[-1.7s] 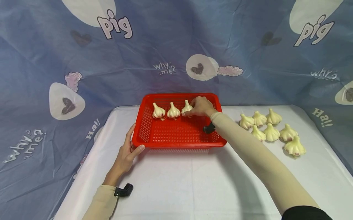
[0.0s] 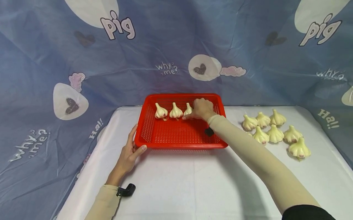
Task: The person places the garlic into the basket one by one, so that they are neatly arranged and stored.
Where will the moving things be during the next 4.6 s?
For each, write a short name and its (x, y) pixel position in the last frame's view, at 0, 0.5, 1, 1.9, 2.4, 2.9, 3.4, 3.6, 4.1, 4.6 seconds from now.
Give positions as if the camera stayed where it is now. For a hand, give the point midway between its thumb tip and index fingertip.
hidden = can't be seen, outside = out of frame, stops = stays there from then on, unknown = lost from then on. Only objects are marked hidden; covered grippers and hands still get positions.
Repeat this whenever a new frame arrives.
right hand: (186, 116) (186, 116) (187, 116) (200, 111) (217, 108) (243, 114) (269, 125) (281, 131) (295, 143) (293, 148)

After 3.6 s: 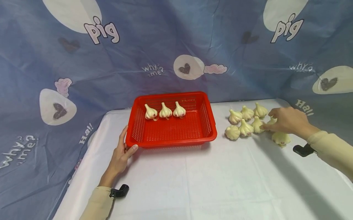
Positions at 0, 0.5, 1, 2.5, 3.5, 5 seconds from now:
white garlic bulb: (281, 138) (280, 137) (279, 137) (280, 140) (270, 122) (229, 98)
right hand: (262, 122) (276, 132) (274, 137) (276, 141) (264, 126) (229, 102)

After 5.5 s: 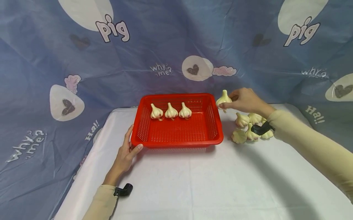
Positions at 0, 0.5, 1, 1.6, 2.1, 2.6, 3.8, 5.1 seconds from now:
white garlic bulb: (224, 101) (215, 101) (206, 100) (201, 101) (198, 105) (197, 107) (197, 110) (198, 112)
right hand: (219, 105) (210, 104) (202, 102) (198, 104) (194, 106) (194, 109) (195, 113) (195, 114)

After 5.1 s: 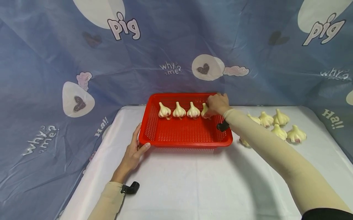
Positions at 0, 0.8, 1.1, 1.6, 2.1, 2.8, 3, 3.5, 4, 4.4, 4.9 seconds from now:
right hand: (204, 114) (203, 114) (203, 114) (202, 112) (211, 101) (248, 123) (254, 129) (253, 136) (249, 141) (247, 140) (243, 139)

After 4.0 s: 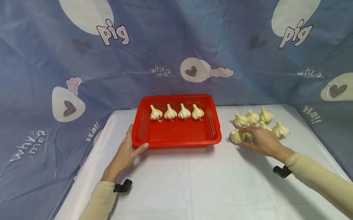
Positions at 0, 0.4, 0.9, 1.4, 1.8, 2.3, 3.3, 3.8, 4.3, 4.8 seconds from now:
white garlic bulb: (237, 136) (236, 136) (235, 135) (235, 134) (236, 135) (236, 133) (227, 119) (217, 111) (201, 110) (187, 110)
right hand: (237, 138) (235, 138) (231, 137) (232, 135) (232, 134) (233, 135) (224, 120) (213, 113) (197, 112) (184, 112)

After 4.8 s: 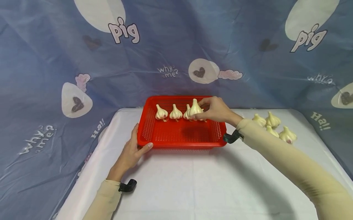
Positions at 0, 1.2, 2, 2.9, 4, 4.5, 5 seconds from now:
white garlic bulb: (195, 111) (175, 111) (164, 117) (160, 121) (159, 123) stops
right hand: (191, 113) (170, 113) (161, 121) (158, 126) (157, 128) stops

